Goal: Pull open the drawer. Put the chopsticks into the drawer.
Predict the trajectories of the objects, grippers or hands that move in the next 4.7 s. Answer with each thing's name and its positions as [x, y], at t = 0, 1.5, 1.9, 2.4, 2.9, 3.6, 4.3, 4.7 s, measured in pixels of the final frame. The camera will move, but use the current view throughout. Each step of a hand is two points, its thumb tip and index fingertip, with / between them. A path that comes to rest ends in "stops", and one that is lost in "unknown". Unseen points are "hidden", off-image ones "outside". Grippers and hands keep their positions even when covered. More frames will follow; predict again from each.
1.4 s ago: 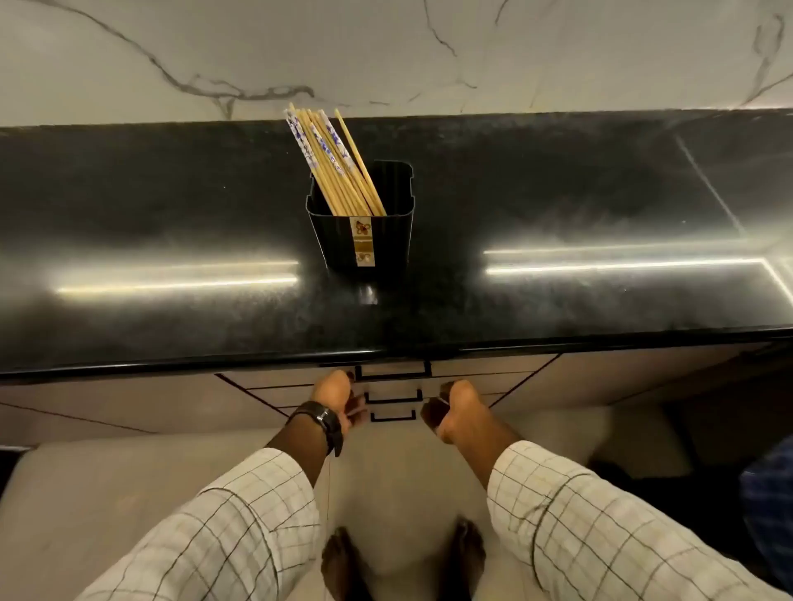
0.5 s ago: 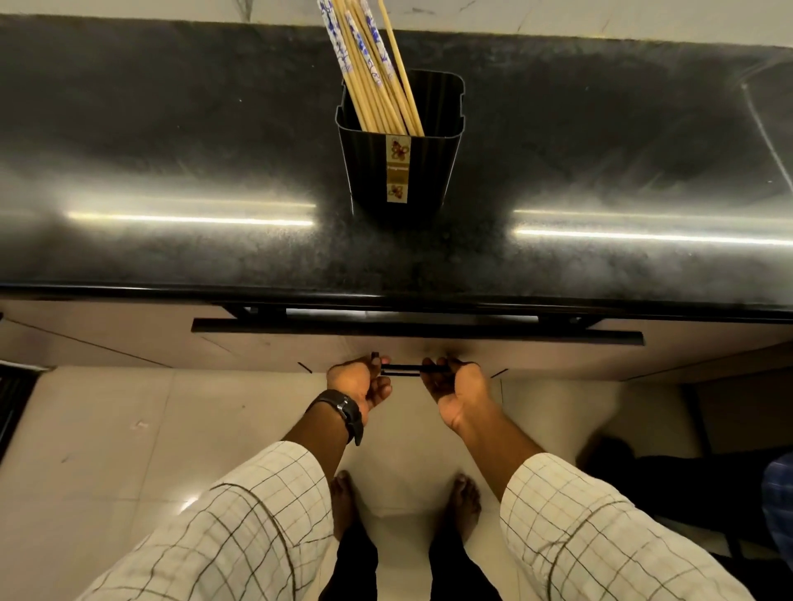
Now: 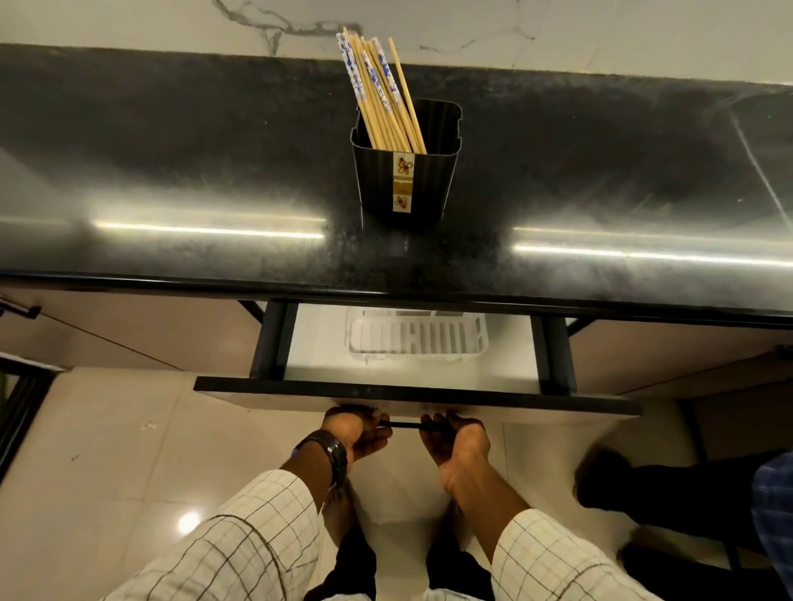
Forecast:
drawer with black handle: [415, 366] [413, 381] [413, 385] [415, 392] [413, 351] stops
bunch of blue-patterned wooden chopsticks: hidden hidden hidden hidden hidden hidden [416, 91] outside
left hand: [373, 419]/[382, 416] [369, 445]/[377, 450] [361, 459]/[373, 466] [363, 478]/[372, 484] [380, 373]/[382, 393] [378, 158]/[383, 144] [369, 127]/[371, 82] [425, 12]/[434, 2]
right hand: [447, 415]/[439, 411] [447, 422]/[435, 436] [445, 433]/[437, 448] [449, 463]/[440, 477] [444, 413]/[431, 418] [440, 94]/[435, 85] [402, 63]/[408, 48] outside

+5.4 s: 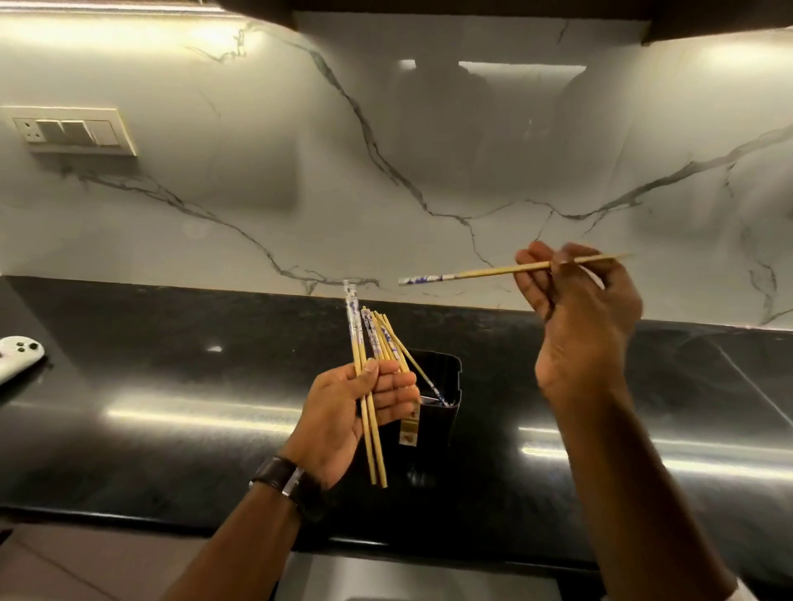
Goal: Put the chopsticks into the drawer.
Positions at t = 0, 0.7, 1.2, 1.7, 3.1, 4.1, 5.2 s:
bunch of blue-patterned wooden chopsticks: [367, 384] [415, 461] [417, 566] outside outside outside outside
left hand: [374, 365]/[401, 371] [433, 458]/[454, 469] [441, 571]/outside outside outside [349, 553]/[358, 580] [398, 399]/[398, 386]
right hand: [557, 259]/[553, 253] [459, 378]/[471, 348] [471, 468]/[464, 453] outside outside [491, 510]/[481, 512] [395, 337]/[400, 331]

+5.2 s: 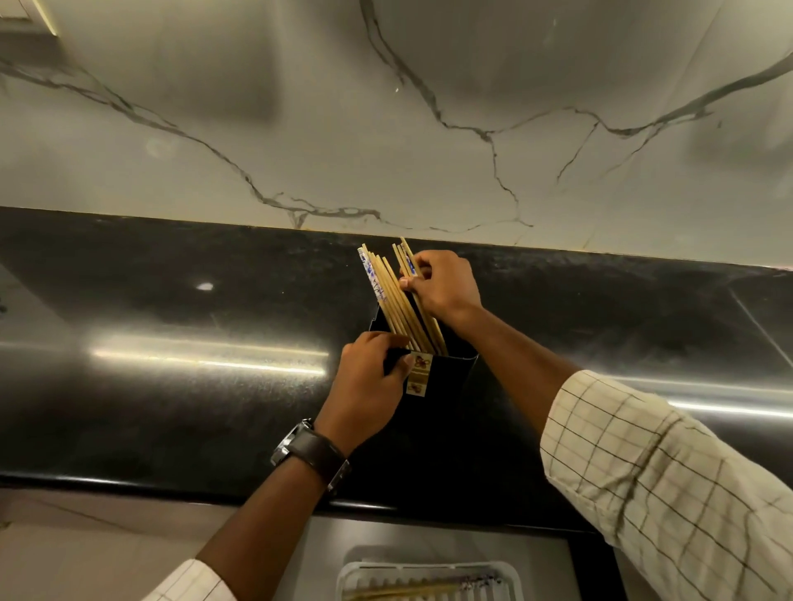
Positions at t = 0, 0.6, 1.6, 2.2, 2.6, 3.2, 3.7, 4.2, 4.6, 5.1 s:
bunch of blue-patterned wooden chopsticks: [423, 297] [441, 245] [448, 379] [398, 397] [419, 457] [397, 525] [472, 591] [427, 519] [417, 543] [388, 535]
left hand: [408, 355]/[408, 339] [441, 279]/[444, 261] [447, 378]/[465, 390] [391, 350]/[420, 341] [410, 412]/[433, 398] [416, 478]/[431, 457] [467, 564]/[497, 518] [447, 525]/[462, 491] [416, 513]/[427, 472] [392, 528]/[412, 509]
right hand: [402, 280]/[408, 272] [435, 218]/[434, 201] [571, 281]/[564, 260] [540, 434]/[567, 422] [520, 530]/[542, 519] [656, 497]/[678, 489] [682, 403]/[690, 392] [483, 582]/[502, 573] outside/[487, 594] [482, 571]/[437, 563]

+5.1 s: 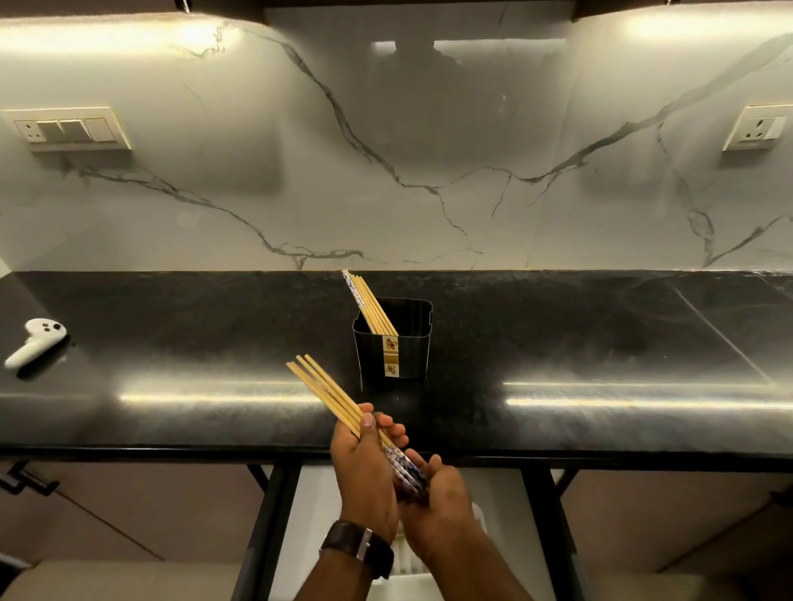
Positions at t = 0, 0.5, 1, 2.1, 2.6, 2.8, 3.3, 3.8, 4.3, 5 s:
bunch of blue-patterned wooden chopsticks: [362, 426] [362, 467] [392, 540] [409, 538] [408, 524] [408, 524] [408, 524] hidden hidden hidden
bunch of blue-patterned wooden chopsticks: hidden hidden hidden hidden hidden hidden [367, 303] [365, 303] [372, 271] [359, 296]
left hand: [363, 418]/[376, 409] [369, 460]/[380, 453] [372, 535]/[380, 527] [371, 535]/[389, 534] [377, 489]/[383, 493] [371, 414]/[378, 424] [350, 314]/[360, 306] [338, 316]/[342, 310] [373, 301]/[374, 284] [355, 325]/[357, 311]
right hand: [429, 461]/[399, 458] [420, 501]/[416, 503] [430, 535]/[431, 537] [441, 518]/[434, 525] [436, 484]/[428, 488] [424, 415]/[417, 418] [375, 293]/[376, 288] [353, 284]/[362, 282] [379, 240]/[374, 235] [344, 281]/[354, 277]

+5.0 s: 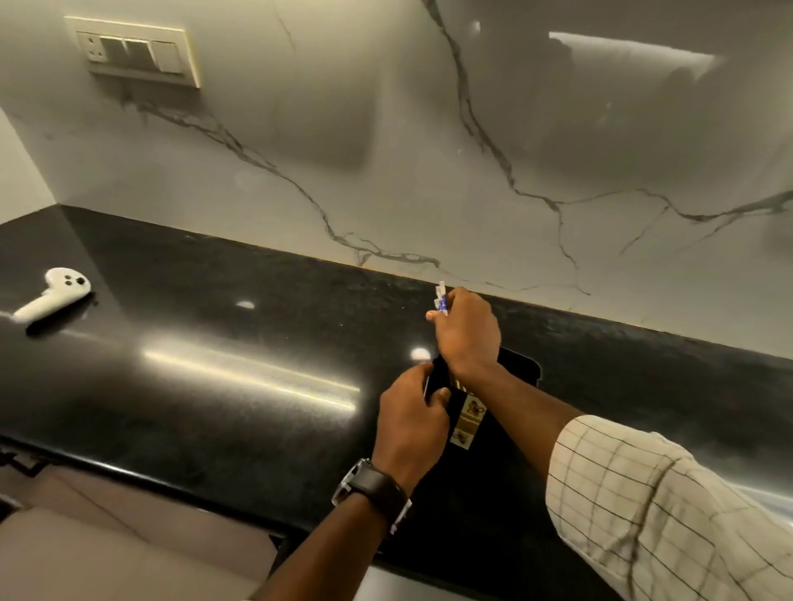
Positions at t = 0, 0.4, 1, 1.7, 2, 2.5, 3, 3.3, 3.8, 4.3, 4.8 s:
bunch of blue-patterned wooden chopsticks: [452, 341] [459, 344] [505, 341] outside outside outside outside hidden hidden hidden hidden
bunch of blue-patterned wooden chopsticks: hidden hidden hidden hidden hidden hidden hidden hidden [474, 355] [479, 357] [520, 336]
left hand: [443, 387]/[449, 365] [451, 390]/[445, 359] [499, 441]/[485, 383] [435, 565]/[439, 555] outside outside [423, 600]/outside [436, 483]/[460, 494] [451, 387]/[465, 371] [454, 383]/[452, 368] [460, 381]/[452, 352]
right hand: [430, 311]/[444, 307] [443, 323]/[450, 321] [498, 290]/[499, 293] outside/[611, 587] outside outside outside/[534, 599] [535, 439]/[530, 429] [448, 340]/[476, 309] [459, 325]/[463, 320] [516, 286]/[517, 274]

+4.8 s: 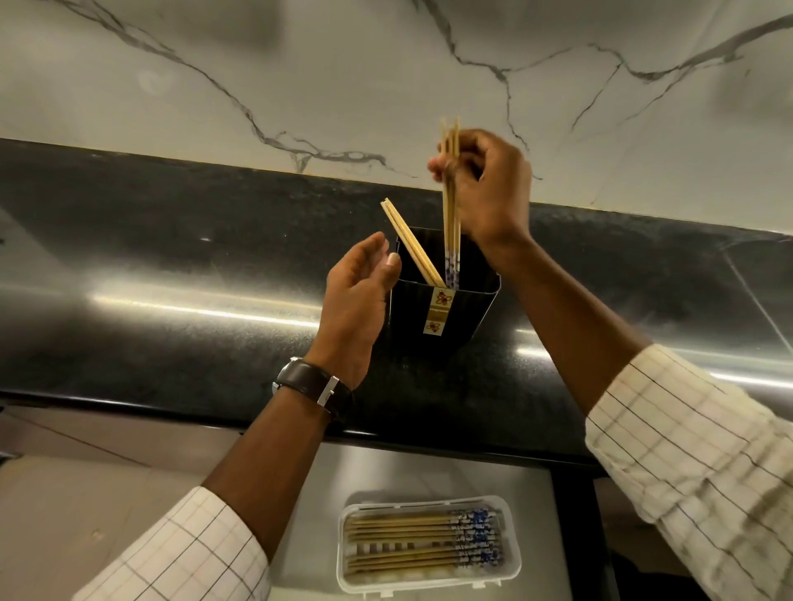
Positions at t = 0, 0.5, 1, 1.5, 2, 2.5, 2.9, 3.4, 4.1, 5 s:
bunch of blue-patterned wooden chopsticks: [451, 208] [453, 216] [416, 436] [427, 538] [427, 547] [419, 558] hidden hidden hidden hidden
bunch of blue-patterned wooden chopsticks: [419, 252] [419, 252] [419, 252] [419, 252] [419, 252] [419, 252] [419, 252] [419, 252] [485, 167] [500, 362]
left hand: [393, 262]/[386, 236] [469, 227]/[470, 222] [438, 429]/[440, 419] [392, 521]/[388, 511] [385, 544]/[394, 543] [377, 497]/[390, 504] [415, 369]/[436, 401] [382, 248]/[403, 239] [424, 243]/[418, 209] [462, 406]/[476, 409]
right hand: [446, 155]/[448, 142] [477, 163]/[473, 138] [505, 464]/[481, 457] [498, 539]/[499, 542] [482, 540]/[472, 536] [454, 522]/[443, 524] [443, 394]/[433, 396] [437, 245]/[437, 236] [455, 178]/[463, 173] [506, 346]/[492, 342]

